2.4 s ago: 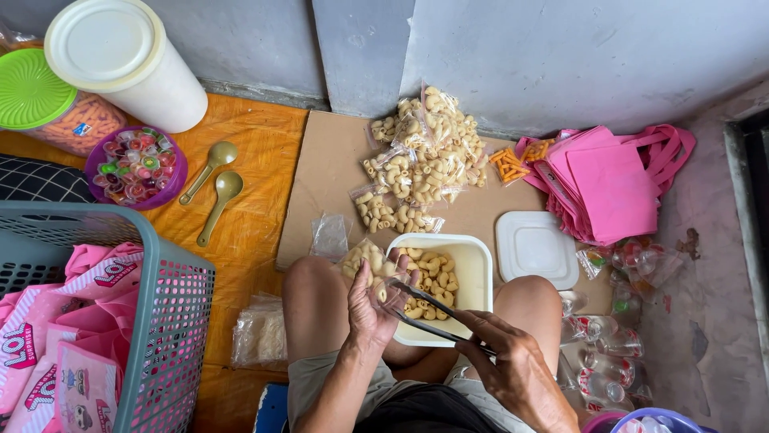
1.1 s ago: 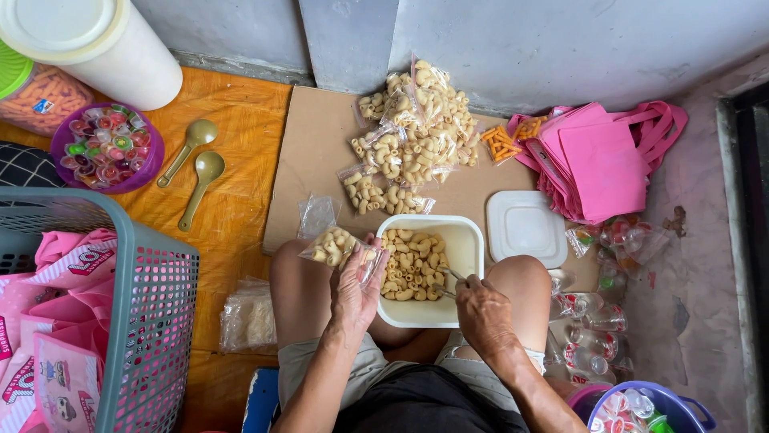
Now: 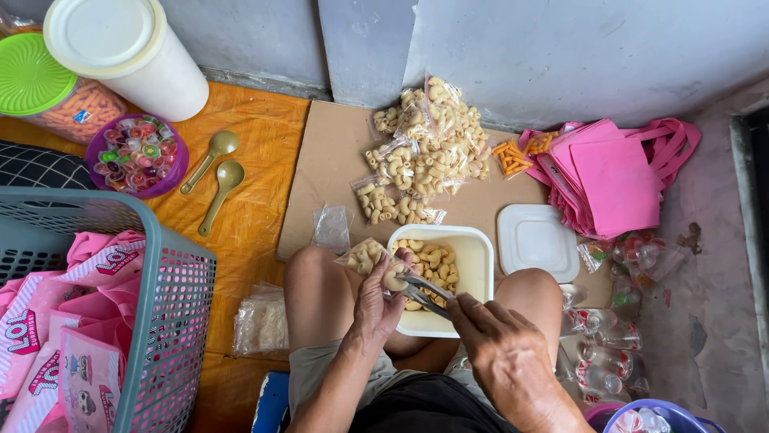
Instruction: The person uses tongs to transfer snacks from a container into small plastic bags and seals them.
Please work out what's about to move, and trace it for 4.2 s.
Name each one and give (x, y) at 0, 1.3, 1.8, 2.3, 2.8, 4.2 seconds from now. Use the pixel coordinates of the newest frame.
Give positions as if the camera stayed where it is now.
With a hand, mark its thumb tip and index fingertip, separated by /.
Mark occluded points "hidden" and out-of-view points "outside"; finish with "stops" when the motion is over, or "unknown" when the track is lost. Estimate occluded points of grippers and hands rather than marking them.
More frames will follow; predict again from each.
metal tongs: (435, 300) (439, 312) (429, 306) (429, 307) (426, 300) (442, 284)
small clear plastic bag of macaroni snacks: (374, 263) (367, 261) (371, 265) (361, 260) (355, 255) (342, 260)
left hand: (387, 256)/(392, 251) (381, 259)/(382, 245) (351, 253)/(397, 249) (348, 257)/(369, 240) (380, 266)/(373, 244) (367, 268)/(367, 246)
right hand: (478, 329)/(453, 299) (472, 341)/(463, 306) (471, 328)/(453, 305) (472, 336)/(463, 308) (462, 324)/(453, 299) (456, 299)/(454, 299)

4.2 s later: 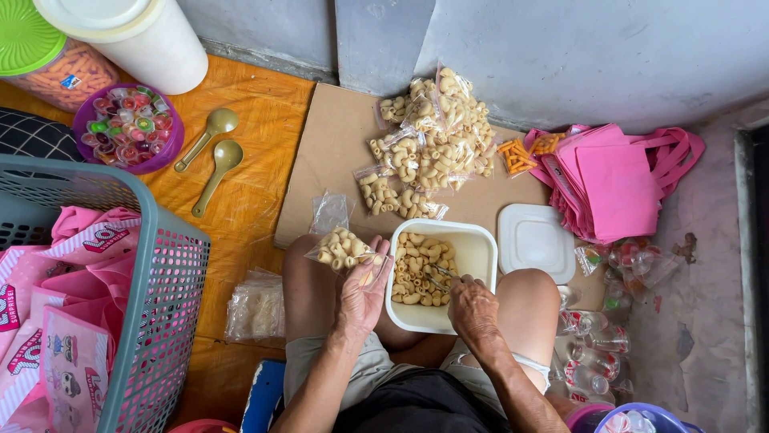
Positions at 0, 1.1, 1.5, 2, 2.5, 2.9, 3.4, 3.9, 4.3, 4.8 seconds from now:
metal tongs: (445, 281) (441, 294) (425, 295) (424, 300) (430, 304) (430, 298) (436, 301) (432, 302) (440, 291) (448, 293)
small clear plastic bag of macaroni snacks: (346, 253) (345, 259) (352, 257) (351, 259) (343, 256) (360, 260) (359, 257) (355, 259) (351, 257) (381, 263)
left hand: (372, 262)/(372, 240) (364, 260)/(364, 250) (373, 256)/(378, 244) (373, 260)/(375, 248) (371, 258)/(366, 243) (376, 256)/(381, 248) (373, 252)/(382, 239) (370, 253)/(377, 242) (373, 255)/(372, 243) (422, 282)/(394, 248)
right hand: (458, 297)/(455, 297) (459, 313)/(456, 291) (450, 322)/(448, 297) (451, 330)/(448, 301) (455, 331)/(451, 304) (453, 324)/(450, 298) (464, 333)/(461, 306) (456, 334)/(457, 305) (461, 326)/(466, 293) (432, 301)/(438, 281)

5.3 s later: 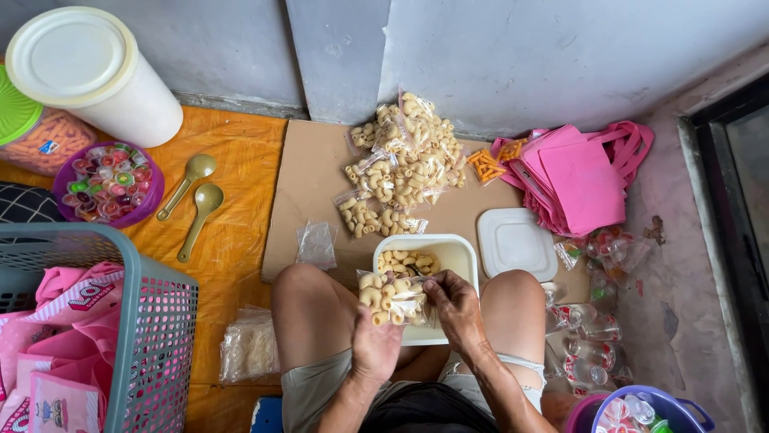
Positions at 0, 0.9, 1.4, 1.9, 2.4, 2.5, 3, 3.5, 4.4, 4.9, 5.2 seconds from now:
metal tongs: (435, 295) (446, 285) stops
small clear plastic bag of macaroni snacks: (392, 300) (410, 339) (411, 349) stops
left hand: (363, 306)/(389, 273) (422, 326)/(422, 309) (416, 325)/(416, 316) (417, 321)/(413, 314) (404, 318)/(413, 321) (404, 318)/(415, 320) (400, 317)/(410, 316) (398, 315)/(407, 321) (407, 321)/(392, 303) stops
right hand: (426, 282)/(426, 291) (426, 323)/(423, 312) (430, 315)/(426, 318) (426, 322)/(424, 316) (424, 332)/(414, 322) (424, 331)/(413, 317) (423, 331)/(415, 319) (423, 321)/(418, 325) (434, 316)/(438, 315) (430, 315)/(436, 313) (426, 317)/(434, 311)

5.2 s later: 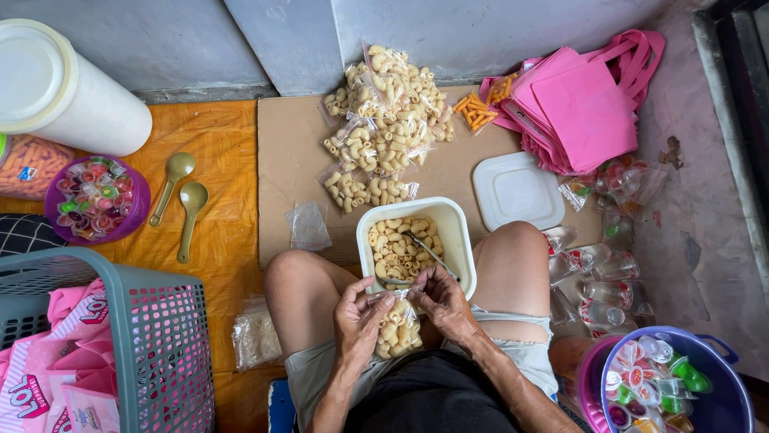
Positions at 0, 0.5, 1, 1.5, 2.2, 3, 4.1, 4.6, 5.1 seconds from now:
small clear plastic bag of macaroni snacks: (398, 325) (400, 324) (403, 321) (400, 322) (396, 327) (400, 321) (398, 331) (407, 321) (426, 323)
left hand: (391, 300)/(375, 279) (392, 302)/(378, 277) (385, 304)/(367, 279) (387, 303)/(372, 281) (391, 307)/(378, 292) (397, 307)/(381, 288) (402, 304)/(387, 299) (404, 292)/(386, 285) (424, 295)/(412, 275)
right hand: (410, 294)/(418, 287) (412, 295)/(420, 288) (417, 292)/(422, 287) (408, 298)/(411, 292) (398, 302)/(397, 299) (420, 301)/(420, 299) (430, 310)/(430, 312) (431, 293)/(429, 297) (434, 286)/(435, 295)

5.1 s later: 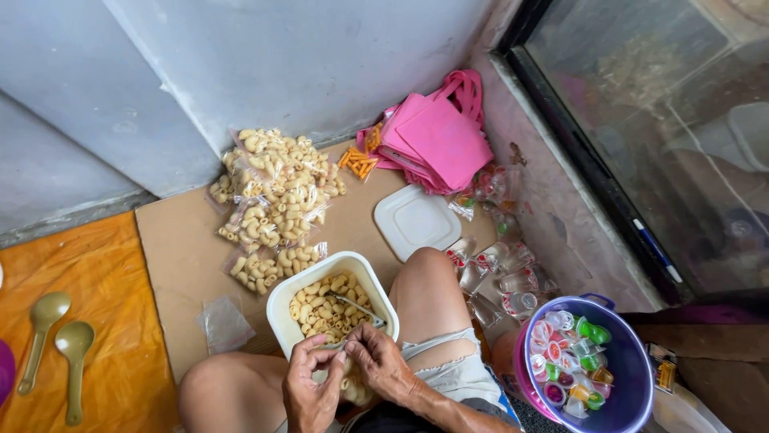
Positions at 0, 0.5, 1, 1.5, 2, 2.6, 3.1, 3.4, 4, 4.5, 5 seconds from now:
small clear plastic bag of macaroni snacks: (352, 382) (355, 369) (360, 381) (361, 373) (349, 368) (334, 381) (343, 391) (347, 389) (339, 387) (336, 389) (327, 380)
right hand: (349, 342)/(353, 350) (361, 338)/(361, 345) (354, 354)/(352, 359) (364, 329)/(365, 345) (361, 319)/(364, 331) (350, 331)/(348, 333) (348, 351)/(355, 354) (354, 342)/(368, 348) (338, 389)/(334, 370) (335, 402)/(320, 376) (336, 395)/(325, 367)

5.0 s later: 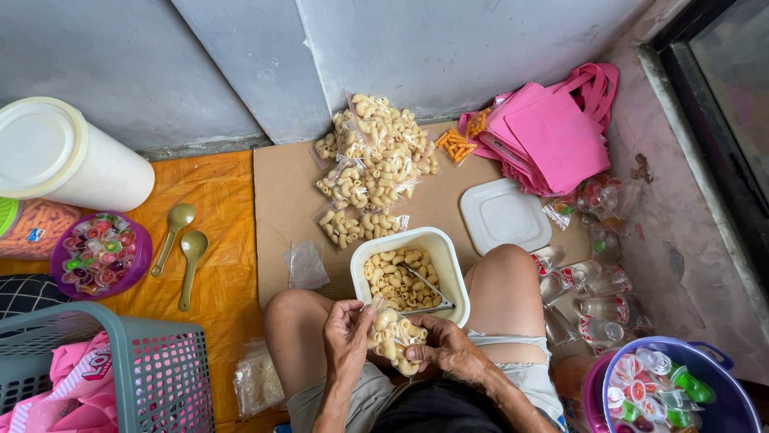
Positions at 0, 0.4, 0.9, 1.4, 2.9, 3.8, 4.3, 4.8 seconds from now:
small clear plastic bag of macaroni snacks: (395, 338) (396, 332) (394, 332) (405, 345) (413, 341) (413, 343) (393, 356) (390, 364)
left hand: (370, 308)/(365, 307) (370, 315)/(368, 309) (369, 320)/(364, 305) (390, 332)/(391, 312) (388, 343)/(388, 330) (384, 329)/(376, 323) (378, 325)/(367, 321) (390, 334)/(372, 321)
right hand: (404, 353)/(396, 326) (405, 350)/(398, 323) (406, 354)/(399, 322) (411, 314)/(411, 302) (419, 311)/(428, 313) (425, 310)/(434, 313) (401, 336)/(399, 333) (393, 336)/(396, 342)

